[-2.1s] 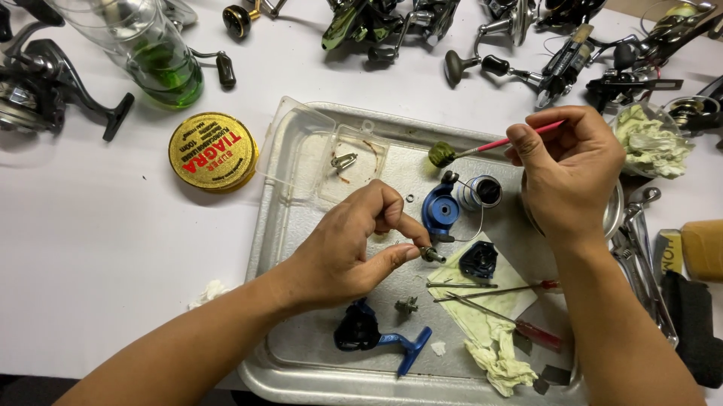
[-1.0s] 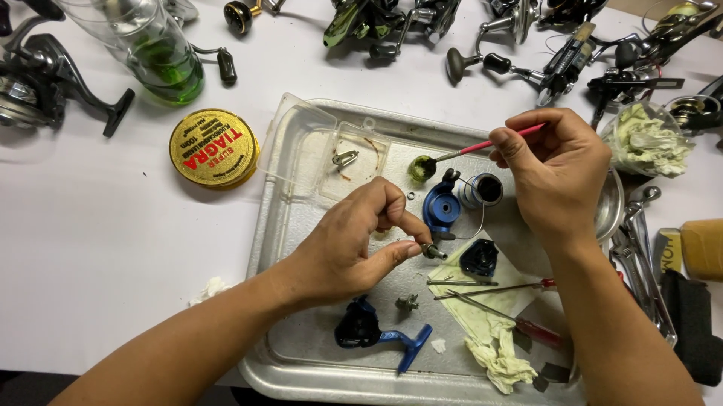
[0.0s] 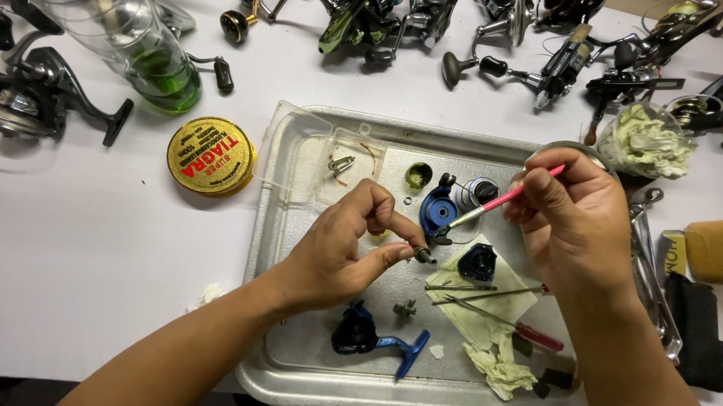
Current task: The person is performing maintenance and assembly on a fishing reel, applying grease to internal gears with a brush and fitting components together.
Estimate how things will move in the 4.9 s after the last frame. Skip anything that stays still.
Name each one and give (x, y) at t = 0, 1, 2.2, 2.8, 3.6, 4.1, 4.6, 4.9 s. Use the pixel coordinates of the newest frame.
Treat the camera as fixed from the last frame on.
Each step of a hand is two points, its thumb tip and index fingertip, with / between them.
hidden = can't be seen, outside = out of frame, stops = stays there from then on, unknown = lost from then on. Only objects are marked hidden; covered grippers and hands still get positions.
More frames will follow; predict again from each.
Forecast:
pink-handled brush: (500, 201) (506, 211) (505, 245) (506, 246) (504, 238) (511, 226) stops
right hand: (534, 174)/(531, 169) (528, 193)/(538, 178) (530, 235)/(553, 225) (530, 242)/(558, 233) (525, 226)/(545, 207) (531, 207)/(550, 194) (527, 214)/(548, 204) (526, 215)/(545, 203)

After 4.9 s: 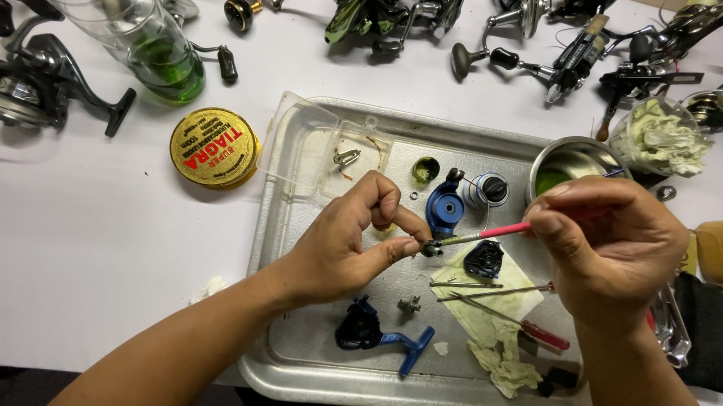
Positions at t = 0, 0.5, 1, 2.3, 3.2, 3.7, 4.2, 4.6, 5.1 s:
pink-handled brush: (515, 228) (516, 258) (483, 265) (517, 251) (523, 230) (520, 223) (527, 226) (526, 224) (591, 142)
small metal pinion gear: (430, 248) (429, 233) (420, 222) (418, 213) (427, 236) (433, 255) (431, 248) (428, 241) (398, 189)
left hand: (414, 245)/(386, 221) (412, 233)/(381, 209) (407, 225)/(372, 201) (401, 216)/(363, 196) (412, 233)/(372, 214) (419, 250)/(388, 228) (417, 244)/(380, 221) (414, 239)/(376, 217) (386, 196)/(344, 186)
right hand: (536, 213)/(556, 202) (544, 264)/(581, 264) (487, 302)/(503, 285) (536, 235)/(552, 241) (554, 215)/(574, 216) (533, 230)/(562, 194) (545, 236)/(584, 206) (531, 235)/(566, 215) (603, 151)/(654, 131)

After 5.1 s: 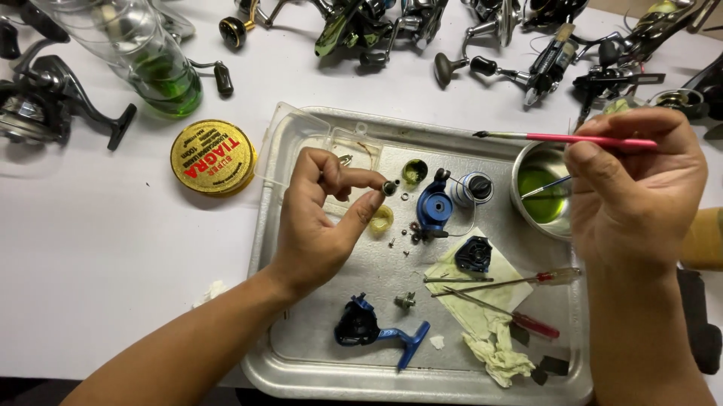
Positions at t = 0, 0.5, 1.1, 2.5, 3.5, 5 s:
pink-handled brush: (565, 139) (413, 139) (387, 144) stops
small metal pinion gear: (390, 187) (359, 168) (354, 164) (426, 217) (600, 276) (500, 335)
crumpled pale green tissue: (500, 358) (500, 358) (500, 358) (500, 358) (531, 364) (503, 356)
left hand: (379, 194)/(339, 186) (351, 182)/(311, 177) (352, 173)/(308, 174) (387, 212)/(361, 204) (504, 346)/(494, 358) (395, 336)/(349, 298)
right hand: (575, 146)/(618, 126) (405, 130)/(403, 106) (373, 139)/(357, 119) (436, 215)/(447, 207) (617, 288)/(625, 277) (517, 337)/(526, 338)

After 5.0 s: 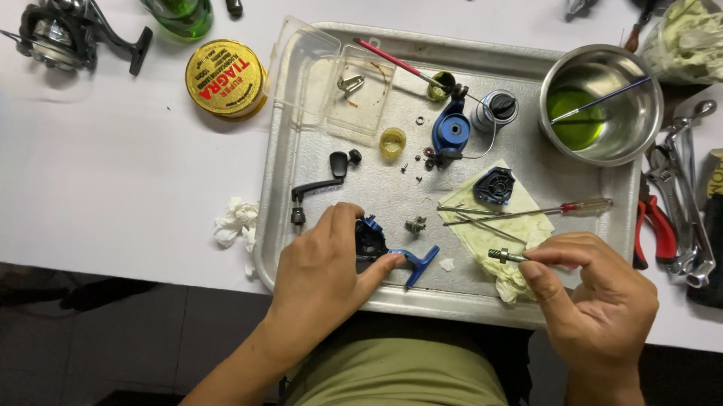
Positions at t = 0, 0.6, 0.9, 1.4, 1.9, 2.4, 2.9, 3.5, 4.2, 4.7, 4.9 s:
pink-handled brush: (402, 64) (402, 64) (402, 64) (402, 64) (402, 64) (402, 64) (402, 64) (397, 64) (517, 164) (455, 224) (452, 221)
small metal pinion gear: (505, 256) (498, 260) (496, 273) (499, 255) (485, 212) (425, 187) stops
blue reel body with foot: (375, 244) (374, 258) (370, 269) (360, 254) (359, 245) (347, 236) (349, 236) (336, 231) (357, 224) (371, 232) (375, 233)
left hand: (401, 259)/(357, 222) (389, 273)/(365, 247) (383, 286)/(352, 256) (371, 273)/(352, 232) (371, 262)/(358, 230) (363, 250)/(345, 219) (363, 250)/(346, 222) (349, 245)/(340, 216) (357, 235)/(365, 206) (375, 244)/(385, 218) (380, 248)/(386, 218)
right hand: (523, 259)/(532, 261) (516, 261)/(525, 259) (513, 271)/(524, 269) (515, 255)/(525, 255) (503, 213)/(506, 211) (430, 177)/(443, 179) (425, 194)/(442, 170) (414, 73)/(408, 57) (505, 181)/(527, 150) (429, 224)/(440, 221) (429, 221)/(440, 215)

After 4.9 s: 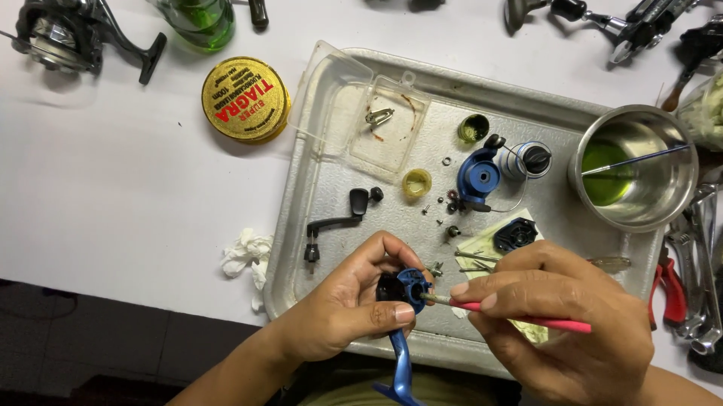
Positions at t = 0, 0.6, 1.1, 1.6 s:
pink-handled brush: (503, 311) (507, 318) (505, 293) (502, 293)
right hand: (475, 303)/(490, 303) (476, 310)/(492, 307) (483, 298)/(505, 288) (486, 298)/(504, 287)

